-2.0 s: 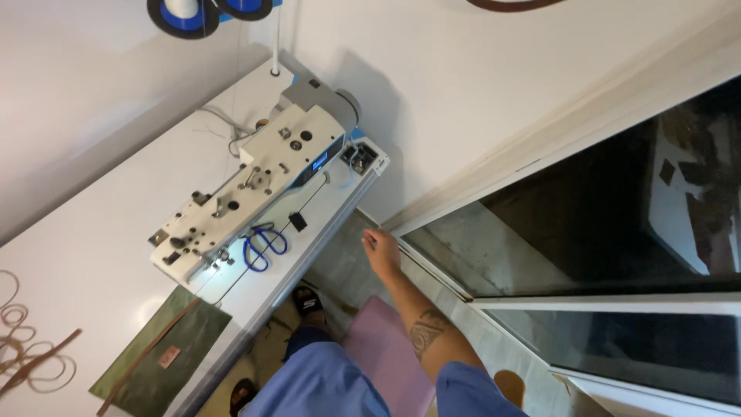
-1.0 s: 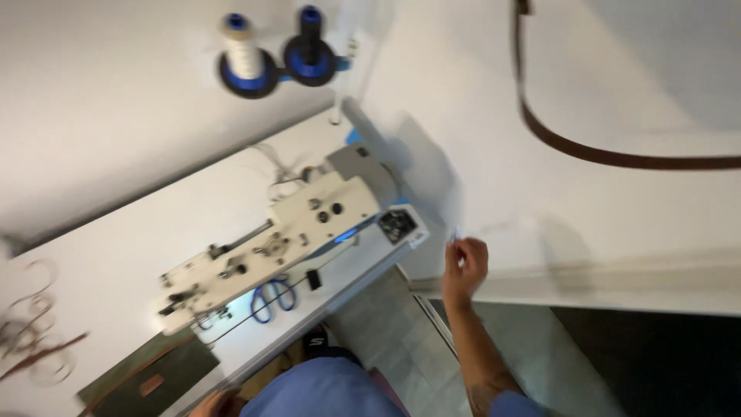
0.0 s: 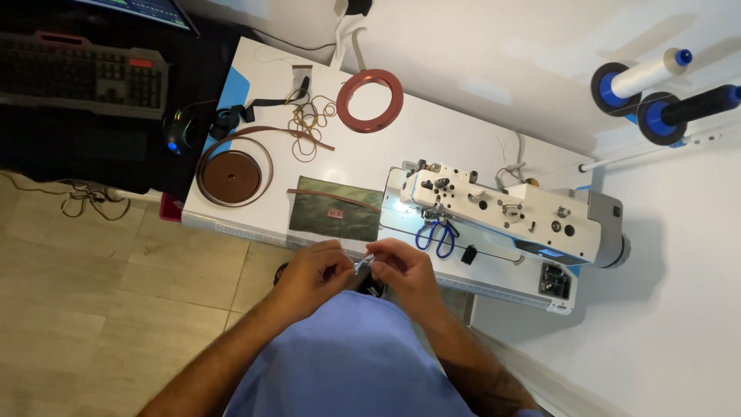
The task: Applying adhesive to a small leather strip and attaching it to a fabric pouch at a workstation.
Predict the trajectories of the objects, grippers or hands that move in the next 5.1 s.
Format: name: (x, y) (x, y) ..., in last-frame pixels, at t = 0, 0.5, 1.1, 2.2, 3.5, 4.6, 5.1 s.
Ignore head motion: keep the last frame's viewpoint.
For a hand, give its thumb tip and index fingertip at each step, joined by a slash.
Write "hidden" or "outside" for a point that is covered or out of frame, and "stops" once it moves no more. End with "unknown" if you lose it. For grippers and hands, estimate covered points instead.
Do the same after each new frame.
light blue ribbon: (362, 264) (355, 264) (360, 268) (367, 263) (382, 263) (407, 262) (413, 261)
left hand: (353, 271)/(348, 278) (353, 271)/(351, 273) (359, 268)/(358, 270) (362, 266)/(363, 263) (366, 260)/(370, 269) (381, 264)/(386, 267) (385, 259)/(390, 265)
right hand: (371, 263)/(369, 253) (360, 256)/(361, 256) (364, 261)/(361, 258) (367, 260)/(366, 258) (370, 270)/(374, 270) (385, 267)/(387, 267) (395, 266)/(395, 266)

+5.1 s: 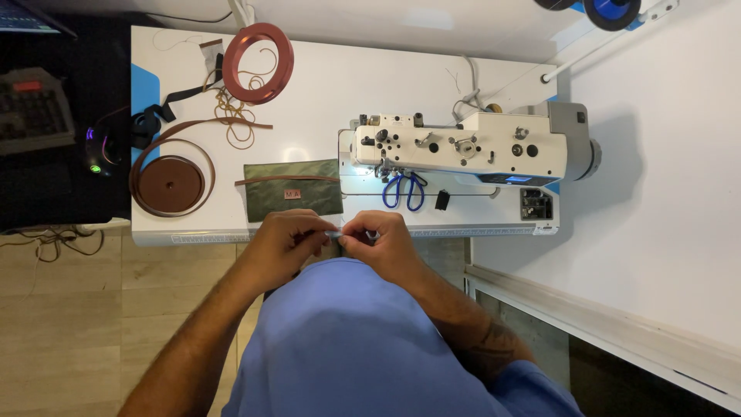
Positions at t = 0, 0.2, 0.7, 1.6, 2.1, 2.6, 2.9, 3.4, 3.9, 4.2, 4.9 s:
light blue ribbon: (333, 234) (341, 235) (351, 237) (341, 234) (344, 232) (348, 229) (352, 231) (350, 236) (342, 236) stops
left hand: (325, 235)/(332, 239) (334, 235)/(338, 237) (343, 233)/(344, 236) (333, 237)/(336, 235) (334, 231)/(345, 230) (336, 224)/(350, 223) (345, 232)/(353, 233) (345, 237)/(348, 239) (338, 234)/(343, 238) (334, 233)/(339, 225) (333, 243)/(335, 230)

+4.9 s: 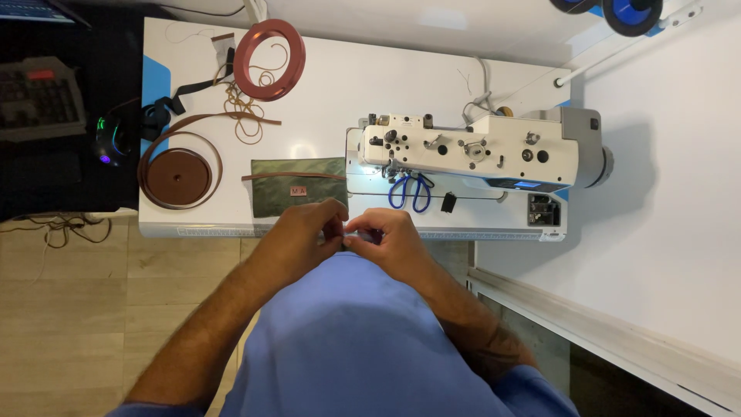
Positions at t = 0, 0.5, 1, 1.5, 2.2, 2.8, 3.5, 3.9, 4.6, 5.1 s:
light blue ribbon: (345, 235) (352, 236) (349, 231) (347, 234) (361, 233) (315, 201) (335, 192) (342, 192) (333, 186) (336, 184)
blue-handled scissors: (410, 189) (410, 189) (410, 189) (410, 189) (410, 189) (405, 193) (428, 249) (372, 244) (352, 221) (348, 218)
left hand: (338, 243)/(341, 230) (346, 235)/(346, 240) (341, 232)/(341, 235) (340, 233)/(340, 231) (333, 234)/(331, 235) (319, 205)/(320, 210) (333, 190)/(337, 198) (345, 188)/(348, 196) (336, 184)/(338, 189) (332, 181)/(335, 188)
right hand: (343, 236)/(346, 234) (352, 232)/(352, 229) (349, 233)/(349, 226) (347, 232)/(349, 229) (381, 224)/(386, 220) (396, 195)/(419, 184) (414, 259)/(415, 246) (361, 262)/(351, 245) (337, 230)/(333, 223) (332, 222)/(333, 221)

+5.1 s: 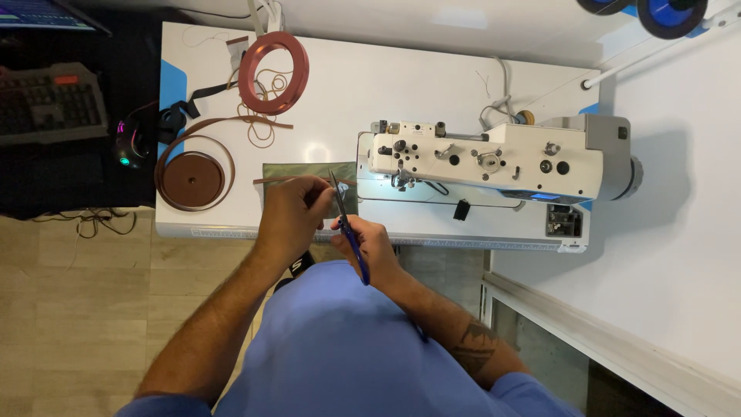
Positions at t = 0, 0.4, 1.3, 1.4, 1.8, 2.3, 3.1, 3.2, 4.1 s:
light blue ribbon: (342, 190) (341, 188) (336, 193) (333, 192) (414, 228) (356, 245) (266, 91) (264, 80) hidden
blue-handled scissors: (348, 229) (359, 238) (450, 205) stops
left hand: (331, 193)/(334, 200) (317, 193)/(320, 197) (258, 264)/(262, 269) (256, 266)/(260, 271) (242, 282)/(245, 290) (252, 299)/(256, 305) (87, 396)/(98, 395) (64, 406)/(75, 404) outside
right hand: (331, 235)/(332, 232) (341, 247)/(354, 234) (364, 213)/(359, 194) (344, 205)/(341, 195) (417, 221)/(416, 213) (355, 248)/(350, 236) (262, 107)/(258, 91) (262, 105)/(265, 82) outside

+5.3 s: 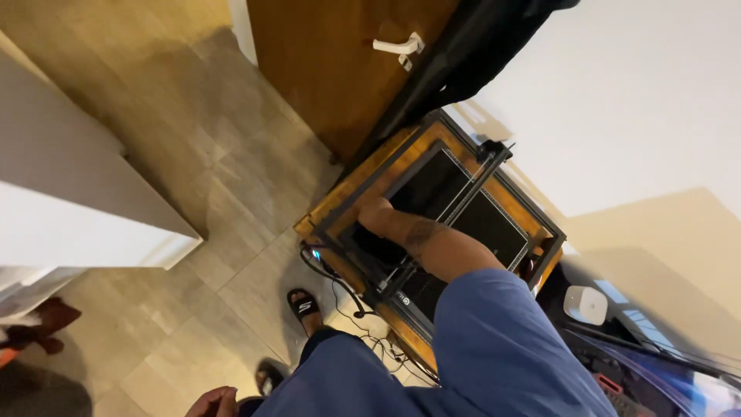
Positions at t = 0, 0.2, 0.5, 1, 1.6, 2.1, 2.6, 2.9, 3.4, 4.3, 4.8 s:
green glue tube: hidden hidden (416, 341) outside outside outside outside outside outside outside outside
small yellow cap: hidden hidden (430, 309) outside outside outside outside outside outside outside outside
left hand: (234, 392)/(236, 391) (236, 372)/(239, 372) (286, 364)/(285, 370) outside outside outside outside outside outside outside outside
right hand: (371, 224)/(368, 225) (373, 203)/(371, 201) (408, 322)/(417, 316) outside outside outside outside outside outside outside outside

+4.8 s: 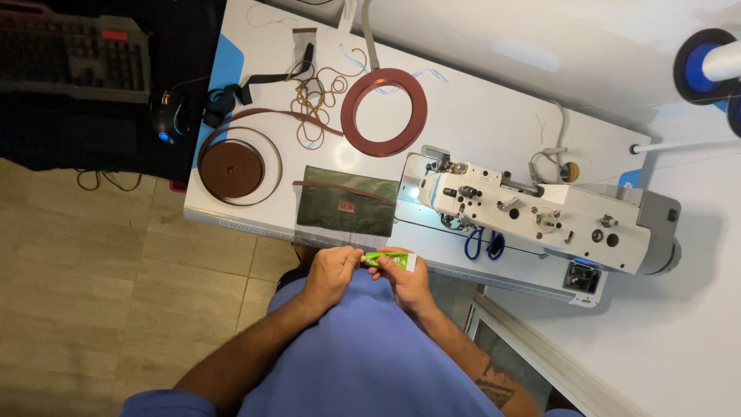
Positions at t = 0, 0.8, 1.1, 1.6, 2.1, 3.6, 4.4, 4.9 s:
green glue tube: (389, 261) (433, 284) (446, 291) (449, 291) (437, 272) (425, 264) (431, 263) (437, 262)
small yellow cap: (361, 258) hidden hidden (357, 163) stops
small brown leather label: (346, 207) (346, 207) (346, 207) (365, 225) (396, 253) (395, 238) (400, 235) (402, 237)
left hand: (362, 250)/(360, 265) (348, 172)/(344, 175) (346, 195)/(344, 195) (349, 203)/(347, 205) (392, 254)/(396, 250) (391, 248)/(390, 239) (397, 245)/(396, 237) (400, 245)/(400, 236)
right hand: (379, 258)/(378, 249) (423, 278)/(426, 270) (439, 286)/(440, 277) (434, 290)/(439, 277) (414, 266)/(424, 262) (412, 253)/(416, 255) (415, 249)/(421, 255) (418, 249)/(425, 256)

